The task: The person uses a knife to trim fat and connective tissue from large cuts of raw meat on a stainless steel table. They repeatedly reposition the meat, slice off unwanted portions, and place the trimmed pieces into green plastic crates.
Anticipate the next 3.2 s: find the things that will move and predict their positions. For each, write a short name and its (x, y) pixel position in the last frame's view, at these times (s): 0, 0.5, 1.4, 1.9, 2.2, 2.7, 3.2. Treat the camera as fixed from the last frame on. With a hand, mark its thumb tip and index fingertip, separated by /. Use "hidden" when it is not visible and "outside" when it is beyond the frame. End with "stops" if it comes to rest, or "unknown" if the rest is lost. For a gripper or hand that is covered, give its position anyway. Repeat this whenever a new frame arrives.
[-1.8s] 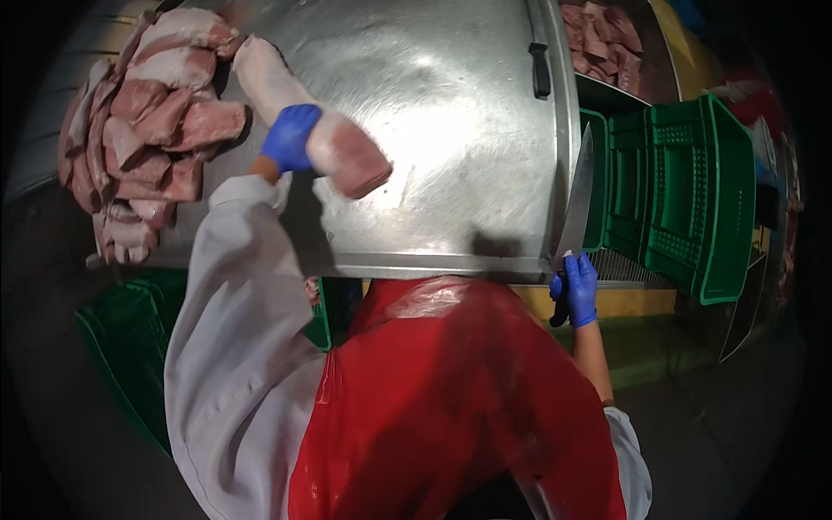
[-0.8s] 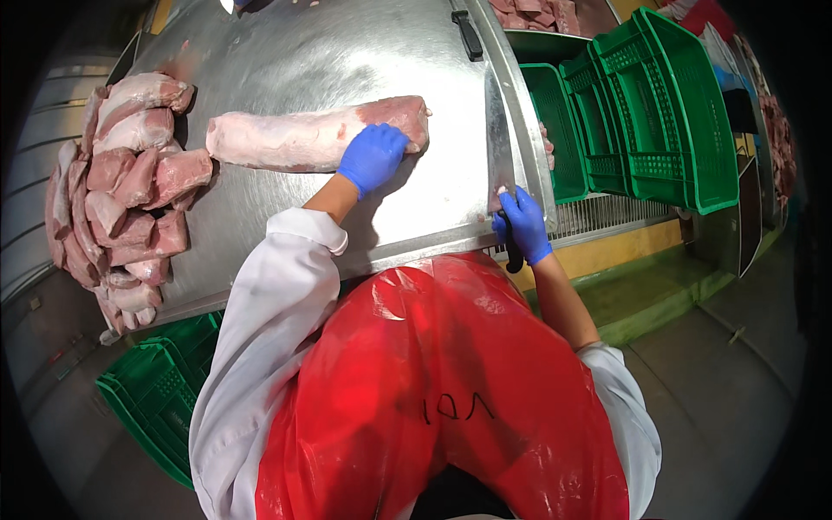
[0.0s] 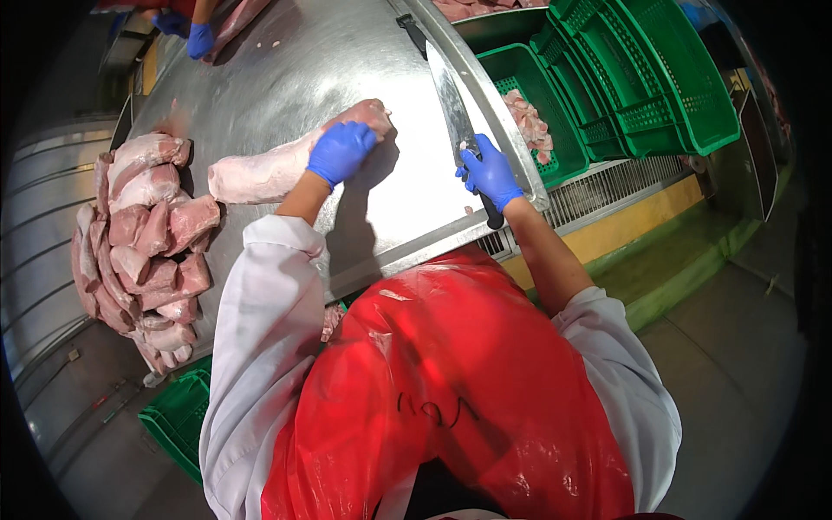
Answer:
large black-handled knife: (462, 134) (365, 114) (364, 173) (354, 180) (359, 215) (315, 178) (293, 201)
long strip of meat and sinew: hidden hidden (336, 103) (323, 102) (292, 116) (263, 135) (201, 185)
left hand: (367, 146)/(371, 139) (339, 117)/(340, 112) (337, 91)/(336, 90) (326, 78)/(322, 80) (293, 77)/(291, 83) (260, 82)/(261, 87) (185, 113)/(193, 129)
right hand: (459, 152)/(462, 140) (390, 141)/(381, 103) (359, 167)/(357, 126) (352, 185)/(344, 143) (356, 214)/(347, 175) (321, 193)/(315, 152) (298, 210)/(294, 169)

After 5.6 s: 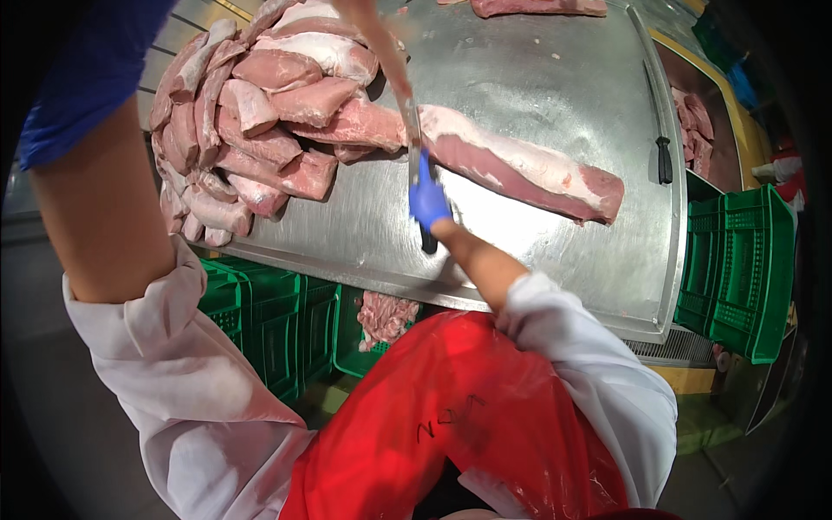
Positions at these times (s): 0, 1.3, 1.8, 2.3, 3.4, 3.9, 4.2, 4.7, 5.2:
large black-handled knife: (416, 169) (556, 267) (532, 186) (529, 180) (583, 188) (556, 210) (602, 214) (619, 199) (631, 240)
small meat scrap: hidden hidden hidden hidden (499, 194) (503, 199) (474, 205) (532, 162) (348, 251)
right hand: (416, 190)/(428, 154) (565, 281)/(561, 238) (554, 207)/(538, 174) (557, 187)/(524, 168) (594, 218)/(587, 179) (590, 217)/(553, 200) (629, 231)/(602, 205) (624, 223)/(630, 185) (626, 263)/(639, 227)

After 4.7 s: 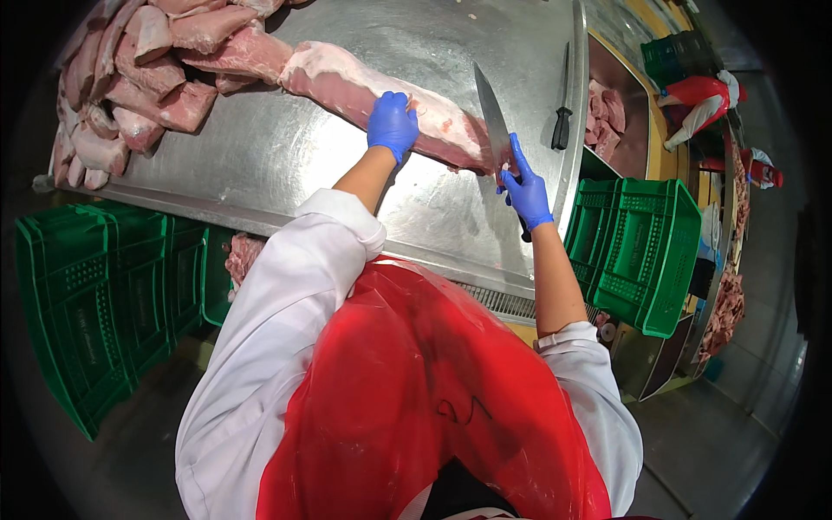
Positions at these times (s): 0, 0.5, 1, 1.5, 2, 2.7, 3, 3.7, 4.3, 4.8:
large black-handled knife: (501, 149) (510, 192) (516, 201) (505, 198) (499, 160) (497, 149) (501, 172) (469, 188) (465, 254) (510, 176)
long raw pork loin: (394, 108) (394, 108) (394, 108) (394, 108) (392, 112) (407, 155) (410, 152) (411, 148) (409, 146) (421, 141)
small meat scrap: (411, 104) (210, 190) (199, 218) (210, 246) hidden hidden hidden hidden hidden hidden
left hand: (412, 108)/(407, 105) (218, 185)/(213, 192) (200, 218)/(190, 222) (207, 248)/(203, 249) (327, 103)/(350, 60) (400, 146)/(397, 124) (422, 140)/(421, 131) (417, 130)/(413, 123) (418, 123)/(411, 120) (473, 133)/(462, 120)
right hand: (502, 174)/(514, 138) (502, 214)/(519, 181) (506, 217)/(526, 189) (499, 215)/(518, 192) (487, 175)/(515, 153) (491, 174)/(511, 144) (495, 193)/(514, 163) (462, 199)/(487, 173) (462, 258)/(483, 226) (497, 182)/(526, 163)

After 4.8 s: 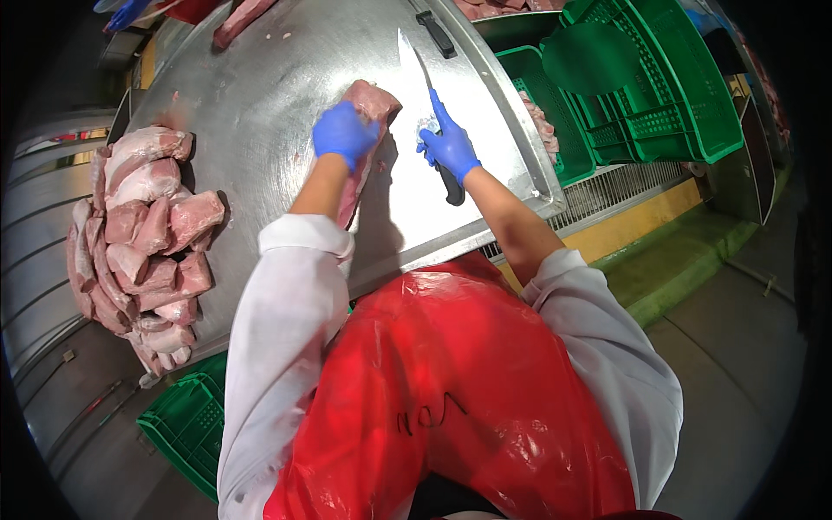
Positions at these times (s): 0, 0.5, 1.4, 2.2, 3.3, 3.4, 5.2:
large black-handled knife: (430, 120) (366, 127) (393, 198) (399, 218) (356, 261) (335, 248) (317, 308)
long raw pork loin: (350, 159) (343, 167) (327, 191) stops
thin pale strip of fat: hidden hidden (319, 150) (301, 153) (241, 225) (241, 231) hidden
left hand: (364, 121)/(349, 119) (345, 121)/(337, 132) (311, 116)/(312, 123) (279, 113)/(283, 115) (178, 190)/(181, 197) (174, 191)/(177, 200) unknown
right hand: (423, 136)/(433, 94) (378, 143)/(369, 104) (391, 201)/(373, 162) (391, 220)/(370, 184) (356, 264)/(332, 230) (337, 251)/(315, 216) (334, 315)/(300, 289)

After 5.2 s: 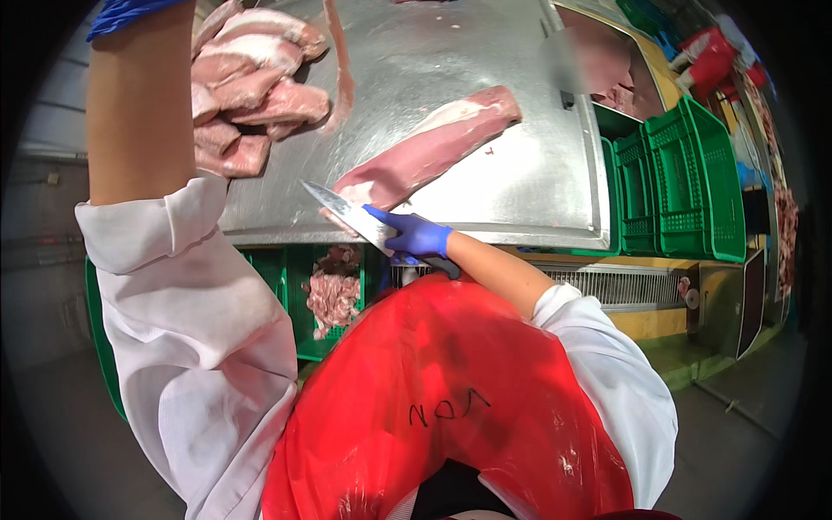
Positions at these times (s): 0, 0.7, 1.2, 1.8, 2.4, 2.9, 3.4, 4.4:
large black-handled knife: (377, 231) (607, 224) (564, 211) (544, 219) (545, 213) (527, 181) (537, 187) (560, 157)
thin pale strip of fat: hidden (501, 163) (500, 177) (500, 186) (501, 192) (495, 178) (491, 176) (420, 173)
ragged pink meat trimming: hidden hidden hidden hidden hidden hidden (510, 149) (530, 142)
right hand: (391, 245)/(370, 207) (604, 238)/(610, 218) (573, 230)/(567, 207) (557, 238)/(549, 216) (558, 231)/(551, 210) (540, 200)/(534, 178) (550, 208)/(546, 186) (562, 177)/(557, 158)

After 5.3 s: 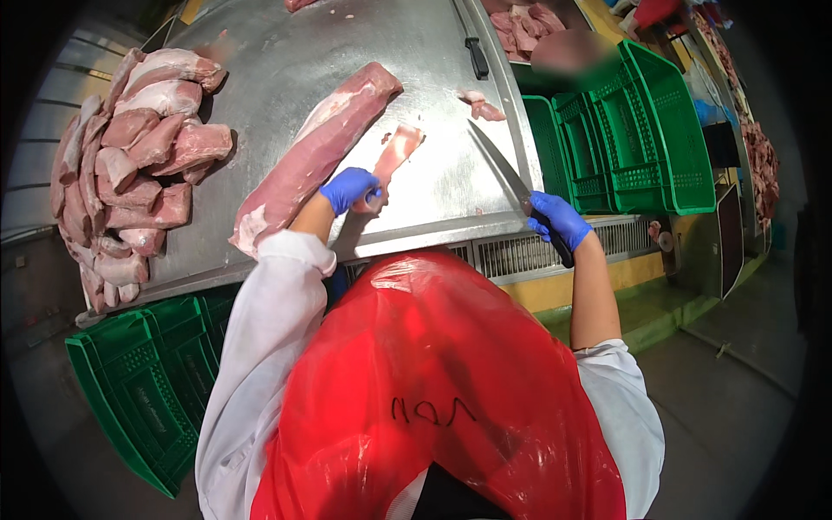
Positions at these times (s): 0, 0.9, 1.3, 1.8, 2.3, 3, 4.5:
large black-handled knife: (521, 195) (445, 189) (420, 165) (440, 173) (465, 178) (464, 197) (468, 161)
thin pale strip of fat: (389, 165) (403, 167) (402, 175) (370, 183) (360, 192) (390, 175) (325, 108)
flat pink meat trimming: hidden hidden (406, 131) (420, 150) (428, 153) (432, 156) (445, 132)
left hand: (383, 180)/(382, 189) (388, 200)/(388, 206) (406, 213)/(398, 213) (341, 209)/(336, 211) (334, 213)/(329, 218) (383, 196)/(379, 173) (307, 109)/(320, 105)
right hand: (533, 195)/(526, 201) (460, 205)/(453, 184) (434, 180)/(426, 159) (460, 187)/(451, 163) (483, 192)/(476, 168) (481, 207)/(477, 188) (486, 180)/(481, 158)

